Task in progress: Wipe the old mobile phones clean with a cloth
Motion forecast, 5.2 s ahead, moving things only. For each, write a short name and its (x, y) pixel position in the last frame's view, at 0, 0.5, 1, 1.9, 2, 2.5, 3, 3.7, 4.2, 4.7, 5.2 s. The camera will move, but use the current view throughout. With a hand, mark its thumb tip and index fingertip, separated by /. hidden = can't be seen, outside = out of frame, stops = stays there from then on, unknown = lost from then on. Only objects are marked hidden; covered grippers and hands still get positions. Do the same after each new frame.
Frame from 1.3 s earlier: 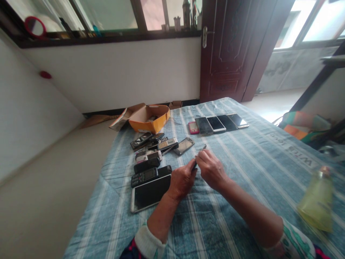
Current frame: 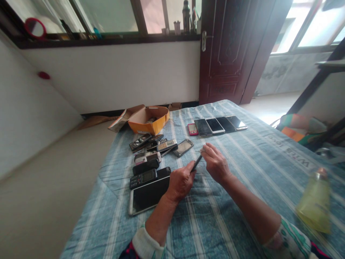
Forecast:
dark smartphone: (197, 161) (193, 164) (197, 161) (193, 164) (192, 165) (194, 165) (195, 164) (193, 167) (197, 162) (191, 169) (195, 163)
small grayish-white cloth: (203, 150) (193, 159) (205, 149) (193, 159) (192, 160) (196, 156) (196, 157) (193, 161) (201, 149) (199, 151) (197, 153)
left hand: (194, 171)/(195, 163) (193, 169)/(194, 161) (194, 172)/(196, 163) (193, 170)/(194, 161) (193, 169)/(194, 162) (194, 171)/(193, 163) (194, 171)/(194, 164) (192, 173)/(192, 170) stops
right hand: (205, 154)/(199, 155) (196, 167)/(189, 167) (208, 152)/(201, 152) (197, 166)/(190, 163) (196, 167)/(190, 164) (200, 162)/(193, 160) (200, 162)/(192, 160) (197, 167)/(190, 165) (205, 151)/(198, 151) (193, 169)/(187, 166) (201, 159)/(194, 157)

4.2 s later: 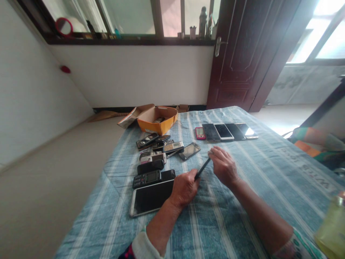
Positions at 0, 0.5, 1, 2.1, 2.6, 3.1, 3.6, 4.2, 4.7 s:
dark smartphone: (203, 167) (197, 174) (202, 168) (200, 170) (205, 167) (206, 166) (200, 165) (208, 166) (210, 162)
small grayish-white cloth: (210, 154) (208, 156) (206, 158) (201, 163) (214, 154) (215, 155) (202, 160) (208, 156) (213, 154)
left hand: (198, 179)/(199, 178) (195, 176)/(197, 177) (197, 177)/(197, 178) (197, 176)/(197, 177) (198, 178)/(198, 179) (201, 174)/(198, 176) (199, 171)/(199, 162) (208, 168)/(204, 164) (210, 164)/(207, 161)
right hand: (214, 157)/(207, 155) (201, 174)/(194, 171) (209, 165)/(202, 162) (205, 170)/(198, 167) (217, 156)/(209, 154) (220, 157)/(211, 155) (208, 167)/(197, 163) (214, 163)/(202, 159) (218, 158)/(207, 155)

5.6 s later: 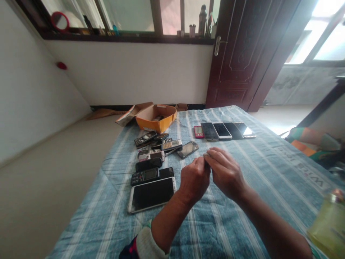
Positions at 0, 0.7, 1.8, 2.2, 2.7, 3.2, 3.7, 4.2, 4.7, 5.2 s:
dark smartphone: (206, 164) (207, 165) (206, 164) (205, 166) (209, 163) (206, 162) (206, 161) (204, 165) (202, 170) (207, 171)
small grayish-white cloth: hidden hidden hidden hidden hidden (214, 170) (217, 164) (216, 165) (216, 170) (221, 167)
left hand: (207, 162)/(206, 166) (207, 163)/(206, 167) (207, 165)/(207, 167) (207, 165)/(207, 168) (209, 166)/(208, 169) (204, 165)/(203, 167) (204, 165)/(204, 165) (202, 168)/(202, 166) (196, 177)/(195, 176) (200, 181)/(200, 184)
right hand: (211, 162)/(203, 158) (209, 162)/(202, 160) (210, 161)/(202, 161) (210, 162)/(202, 163) (217, 156)/(208, 158) (213, 166)/(208, 166) (216, 158)/(210, 154) (214, 159)/(206, 158) (216, 164)/(207, 160) (219, 159)/(214, 157)

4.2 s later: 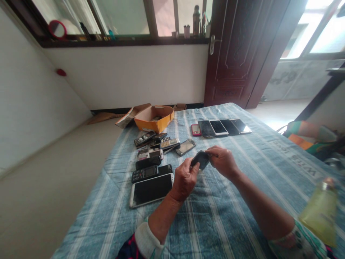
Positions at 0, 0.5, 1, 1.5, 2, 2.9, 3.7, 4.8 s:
dark smartphone: (200, 160) (198, 165) (203, 167) (202, 169) (202, 168) (202, 167) (202, 164) (201, 164)
small grayish-white cloth: (212, 160) (212, 165) (217, 162) (216, 167) (216, 163) (216, 163) (213, 167) (215, 159)
left hand: (198, 164)/(198, 162) (193, 172)/(192, 172) (197, 176)/(198, 179) (193, 179)/(192, 172) (195, 176)/(194, 168) (195, 174)/(195, 172) stops
right hand: (210, 155)/(202, 154) (213, 160)/(204, 157) (215, 155)/(210, 153) (217, 161)/(209, 157) (215, 156)/(212, 153) (216, 157)/(212, 152) (214, 160)/(209, 158) (215, 153)/(212, 149)

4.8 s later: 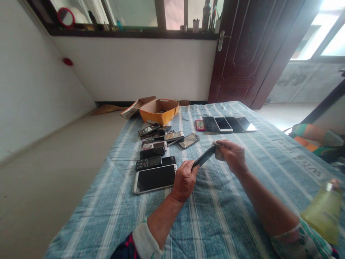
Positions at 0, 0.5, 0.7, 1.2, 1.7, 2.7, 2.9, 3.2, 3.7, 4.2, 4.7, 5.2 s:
dark smartphone: (204, 156) (204, 157) (204, 157) (204, 156) (204, 156) (204, 156) (204, 156) (204, 155) (205, 155) (200, 158) (197, 157) (197, 157)
small grayish-white cloth: (219, 153) (217, 160) (221, 151) (218, 156) (218, 154) (217, 154) (217, 158) (219, 153) (219, 152) (212, 156) (207, 164) (209, 160)
left hand: (198, 165)/(199, 165) (197, 165)/(199, 164) (197, 165)/(199, 165) (198, 165)/(199, 165) (197, 165)/(199, 165) (198, 165)/(199, 164) (198, 164)/(198, 164) (198, 164)/(198, 165) (199, 164)/(200, 169) (197, 163)/(197, 158) (196, 162)/(194, 158) (196, 163)/(195, 161)
right hand: (219, 146)/(216, 142) (216, 153)/(212, 150) (221, 147)/(219, 141) (218, 150)/(213, 146) (218, 148)/(215, 142) (218, 149)/(211, 146) (218, 151)/(212, 147) (219, 148)/(215, 142) (220, 144)/(215, 139) (214, 151)/(204, 147) (207, 159)/(199, 157) (210, 152)/(202, 148)

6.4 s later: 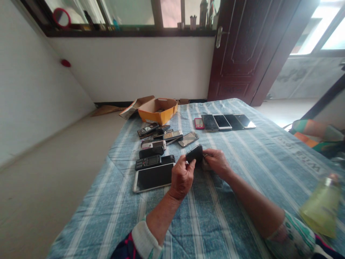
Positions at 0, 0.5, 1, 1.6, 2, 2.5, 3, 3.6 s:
small grayish-white cloth: (205, 163) (206, 152) (205, 154) (210, 156) (212, 155) stops
right hand: (205, 157)/(198, 156) (208, 153)/(199, 151) (207, 153)/(198, 152) (210, 151)/(203, 149) (211, 150)/(206, 146) (210, 150)/(205, 147) (213, 149)/(207, 144) (213, 152)/(206, 148)

